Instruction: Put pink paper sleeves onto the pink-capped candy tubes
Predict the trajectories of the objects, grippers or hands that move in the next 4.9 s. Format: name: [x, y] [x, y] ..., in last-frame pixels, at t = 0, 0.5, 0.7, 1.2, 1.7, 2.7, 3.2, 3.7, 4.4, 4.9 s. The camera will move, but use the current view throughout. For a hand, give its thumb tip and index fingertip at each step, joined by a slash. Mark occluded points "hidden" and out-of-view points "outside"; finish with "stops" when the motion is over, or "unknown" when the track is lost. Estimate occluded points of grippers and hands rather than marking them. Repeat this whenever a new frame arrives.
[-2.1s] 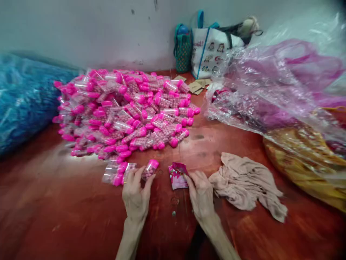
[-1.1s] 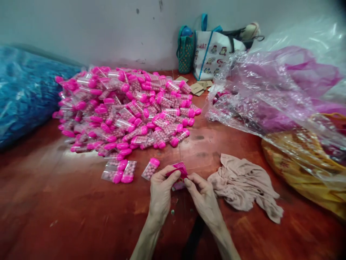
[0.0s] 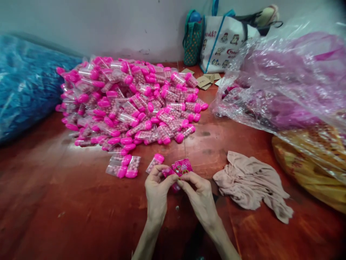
pink printed sleeve: [171, 178] [167, 185] [150, 188] [128, 177] [128, 177] [141, 173] [145, 167] [146, 164] [149, 162] [151, 162]
pink-capped candy tube: [155, 163] [155, 163] [155, 163] [160, 170] [155, 171] [163, 179] [165, 178] [164, 176] [162, 176] [165, 174]
left hand: [176, 174]/[168, 169] [168, 185]/[169, 179] [148, 182]/[148, 180] [122, 175]/[118, 172] [122, 176]/[120, 172] [141, 173]/[140, 164] [150, 169]/[146, 159] [153, 170]/[153, 164] [155, 171]/[158, 164] [159, 169]/[161, 161]
right hand: [179, 181]/[177, 184] [175, 183]/[172, 190] [163, 183]/[157, 181] [151, 182]/[151, 176] [156, 179]/[151, 166] [164, 186]/[162, 165] [165, 187]/[163, 173] [166, 183]/[162, 167] [166, 183]/[162, 166] [166, 183]/[166, 164]

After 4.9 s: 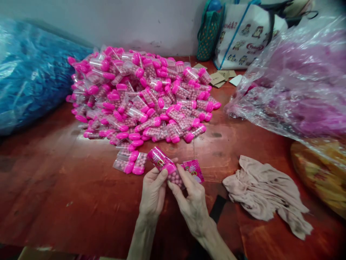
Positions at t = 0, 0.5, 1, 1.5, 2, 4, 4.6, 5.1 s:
left hand: [169, 169]/[171, 161] [170, 170]/[173, 163] [172, 170]/[175, 164] [173, 172]/[179, 169] [168, 168]/[171, 162] [167, 173]/[174, 167] [166, 171]/[172, 164] [162, 171]/[173, 167]
right hand: [175, 184]/[177, 164] [172, 184]/[174, 164] [175, 183]/[175, 164] [174, 185]/[175, 163] [168, 184]/[171, 171] unknown

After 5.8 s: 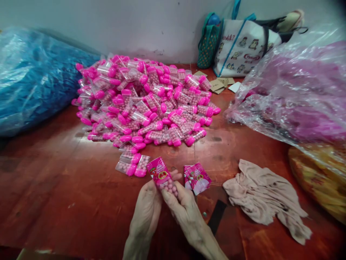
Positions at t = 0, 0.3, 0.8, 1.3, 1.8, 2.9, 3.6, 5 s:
pink printed sleeve: [159, 172] [163, 174] [165, 174] [163, 175] [171, 168] [197, 176] [192, 175] [186, 197]
pink-capped candy tube: [168, 186] [173, 188] [175, 188] [173, 191] [172, 187] [188, 188] [188, 188] [188, 211]
left hand: [160, 180]/[172, 175] [171, 179]/[179, 175] [171, 180]/[184, 181] [170, 182]/[183, 181] [171, 182]/[178, 179] [185, 194]/[179, 184] [185, 186]/[179, 172] [192, 208]/[193, 190]
right hand: [166, 192]/[163, 199] [168, 192]/[164, 195] [173, 196]/[169, 191] [168, 196]/[165, 184] [184, 184]/[184, 182] [188, 176]/[187, 183] [183, 179]/[184, 186] [185, 214]/[190, 223]

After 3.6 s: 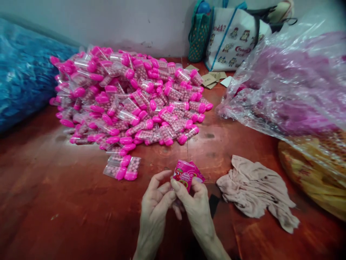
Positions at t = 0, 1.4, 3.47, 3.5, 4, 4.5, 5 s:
pink printed sleeve: [184, 176] [178, 201] hidden hidden hidden hidden hidden
pink-capped candy tube: [180, 191] [180, 217] hidden hidden hidden hidden hidden
pink printed sleeve: [197, 173] [197, 173] [197, 173] [197, 173] [197, 173] [191, 177] [190, 174]
beige cloth rag: [256, 188] [256, 188] [256, 188] [258, 188] [266, 192] [259, 192] [259, 192]
left hand: [177, 188]/[171, 174] [183, 214]/[184, 194] unknown
right hand: [174, 182]/[176, 188] [177, 220]/[182, 229] [250, 202]/[247, 197] [250, 201]/[248, 198] [258, 193]/[251, 198] [199, 177]/[197, 177] [203, 173]/[198, 178]

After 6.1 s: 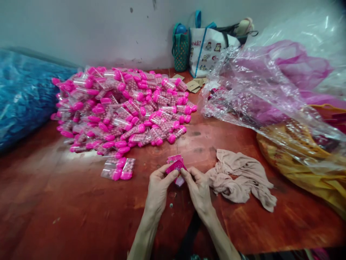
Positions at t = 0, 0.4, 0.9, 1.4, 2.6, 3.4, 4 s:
pink printed sleeve: [176, 171] [171, 174] [163, 178] [163, 181] [158, 188] [148, 191] [102, 193]
pink-capped candy tube: [128, 169] [128, 169] [128, 169] [128, 169] [128, 169] [128, 169] [130, 178]
left hand: [177, 171]/[176, 164] [173, 172]/[172, 171] [167, 175]/[166, 179] [165, 175]/[163, 177] [149, 181]/[147, 187] [144, 186]/[144, 185] [88, 195]/[90, 195]
right hand: [185, 170]/[184, 182] [175, 179]/[177, 187] [170, 182]/[172, 194] [167, 183]/[168, 193] [165, 185]/[161, 188] [157, 187]/[155, 197] [132, 181]/[127, 176]

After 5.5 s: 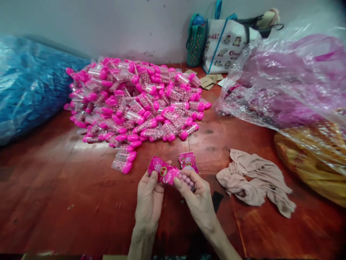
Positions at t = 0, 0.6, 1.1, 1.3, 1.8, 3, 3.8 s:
pink printed sleeve: [162, 170] [164, 166] [166, 164] [169, 163] [178, 162] [191, 164] [191, 166]
left hand: [158, 170]/[159, 162] [169, 173]/[174, 167] [174, 173]/[179, 169] [177, 175]/[182, 168] [180, 180]/[180, 175] [187, 185]/[178, 165] [187, 181]/[177, 163]
right hand: [176, 181]/[176, 178] [174, 182]/[172, 183] [178, 182]/[173, 179] [180, 181]/[172, 180] [189, 173]/[186, 168] [184, 172]/[181, 176] [183, 173]/[180, 177]

